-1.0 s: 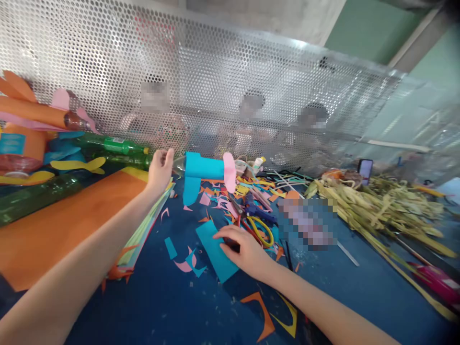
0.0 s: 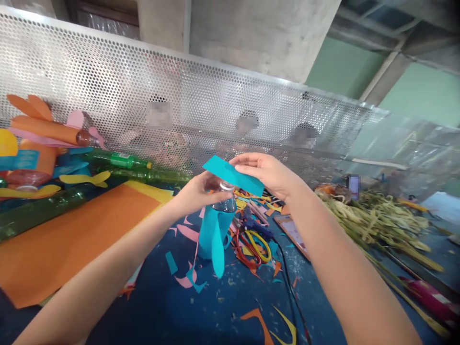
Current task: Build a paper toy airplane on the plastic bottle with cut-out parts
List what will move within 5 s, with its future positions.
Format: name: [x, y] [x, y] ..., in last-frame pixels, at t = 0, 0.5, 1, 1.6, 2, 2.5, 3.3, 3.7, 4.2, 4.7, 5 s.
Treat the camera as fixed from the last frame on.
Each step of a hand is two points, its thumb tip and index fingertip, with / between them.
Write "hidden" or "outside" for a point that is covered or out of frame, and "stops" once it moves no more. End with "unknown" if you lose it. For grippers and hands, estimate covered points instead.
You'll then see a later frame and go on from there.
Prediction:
bottle airplane with teal paper wings and pink tail: [216, 226] [217, 230] [215, 231] [215, 232] [215, 234] [215, 234] [210, 236] [211, 238] stops
teal paper rectangle: [233, 176] [239, 183] [232, 191] [236, 192] [236, 196] [237, 197] [228, 202] stops
left hand: [232, 196]/[231, 179] [235, 198]/[226, 165] [227, 197]/[223, 179] [232, 199]/[226, 182] [231, 202]/[227, 183] [226, 195]/[229, 182] [218, 191]/[219, 189] [217, 194]/[218, 191] [220, 189]/[219, 194] [223, 196]/[220, 192] [223, 195]/[221, 192]
right hand: [234, 167]/[230, 164] [235, 180]/[226, 177] [233, 180]/[226, 179] [237, 181]/[227, 181] [236, 184]/[227, 182] [237, 185]/[226, 184] [230, 187]/[230, 187] [232, 195]/[229, 189] [231, 197]/[227, 188] stops

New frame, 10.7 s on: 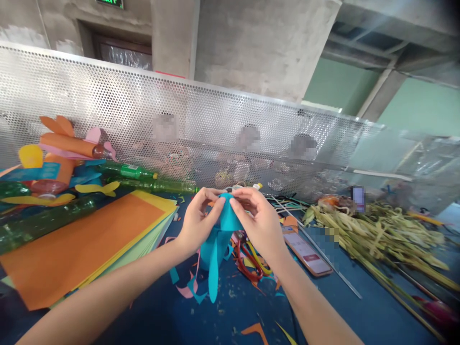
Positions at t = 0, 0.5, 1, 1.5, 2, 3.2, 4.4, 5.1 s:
bottle airplane with teal paper wings and pink tail: [215, 246] [219, 228] [202, 198] [181, 219] [190, 220] stops
teal paper rectangle: [228, 212] [245, 195] [236, 238] [218, 281] [224, 272] [226, 272] [224, 267] [224, 267]
pink pen: hidden hidden hidden hidden hidden [257, 221] [242, 286] [240, 287]
left hand: [223, 202]/[221, 206] [225, 217]/[224, 192] [213, 199]/[217, 181] [215, 226]/[220, 213] [221, 312]/[228, 291] [220, 320]/[234, 290] [227, 290]/[232, 304] [227, 289]/[227, 304]
right hand: [231, 203]/[233, 196] [248, 192]/[250, 181] [240, 224]/[234, 227] [221, 273]/[220, 264] [226, 265]/[227, 267] [258, 222]/[262, 228] [227, 282]/[233, 284] [227, 289]/[235, 286]

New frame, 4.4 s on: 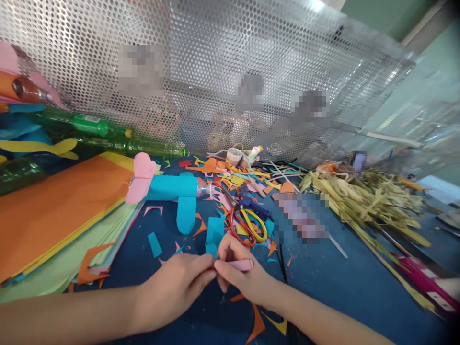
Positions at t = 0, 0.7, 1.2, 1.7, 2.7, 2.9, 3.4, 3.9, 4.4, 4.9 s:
pink pen: [234, 265] [232, 265] [236, 277] [252, 234] [239, 248] [239, 247] [237, 248] [237, 250] [239, 251] [243, 247]
left hand: [216, 270]/[222, 283] [216, 268]/[216, 282] [222, 285]/[215, 301] [200, 248]/[209, 248] [205, 308]/[221, 267] [205, 308]/[222, 268] [205, 309]/[222, 268] [206, 309]/[222, 267] [206, 310]/[223, 270] [204, 309]/[223, 272]
right hand: [217, 263]/[223, 263] [216, 270]/[226, 264] [219, 291]/[227, 276] [254, 220]/[250, 232] [223, 238]/[235, 249] [223, 239]/[234, 251] [220, 240]/[233, 249] [217, 244]/[230, 251] [219, 244]/[234, 254] [228, 238]/[241, 249]

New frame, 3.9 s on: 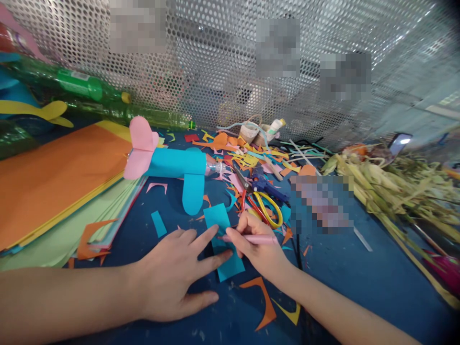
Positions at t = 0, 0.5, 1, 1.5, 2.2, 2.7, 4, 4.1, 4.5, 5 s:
teal paper rectangle: [224, 242] [224, 242] [224, 242] [224, 242] [223, 264] stops
pink pen: [251, 239] [254, 239] [258, 235] [254, 234] [265, 238] [251, 243] [247, 240] [247, 240] [251, 238] [258, 236]
left hand: [213, 295]/[232, 254] [213, 296]/[233, 257] [211, 296]/[233, 259] [212, 297]/[234, 259] outside/[236, 277] outside/[239, 283] outside/[239, 283] outside/[239, 282] outside/[233, 278] outside/[238, 282]
right hand: [228, 230]/[242, 239] [230, 230]/[246, 242] [240, 223]/[256, 237] [235, 221]/[249, 236] [246, 222]/[249, 239] [230, 235]/[245, 247] [225, 232]/[237, 236] [225, 230]/[237, 236] [230, 225]/[241, 233] [239, 224]/[250, 233]

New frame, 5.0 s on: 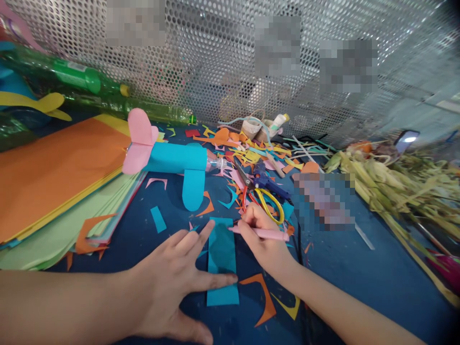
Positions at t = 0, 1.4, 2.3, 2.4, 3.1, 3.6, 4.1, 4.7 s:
teal paper rectangle: [222, 260] [222, 260] [223, 241] [224, 242] [224, 231] [230, 237] [216, 215] [222, 257]
pink pen: [259, 233] [257, 240] [268, 222] [268, 222] [265, 230] [263, 243] [262, 226] [257, 235]
left hand: outside/[238, 279] outside/[239, 278] [208, 278]/[215, 267] [206, 256]/[215, 251] [205, 231]/[208, 241] [211, 225]/[215, 236] [189, 197]/[196, 201] [209, 232]/[215, 212]
right hand: [240, 221]/[251, 230] [237, 234]/[251, 240] [259, 205]/[253, 211] [259, 205]/[253, 212] [243, 221]/[240, 219] [241, 237]/[244, 238] [240, 222]/[245, 220] [233, 228]/[240, 224]

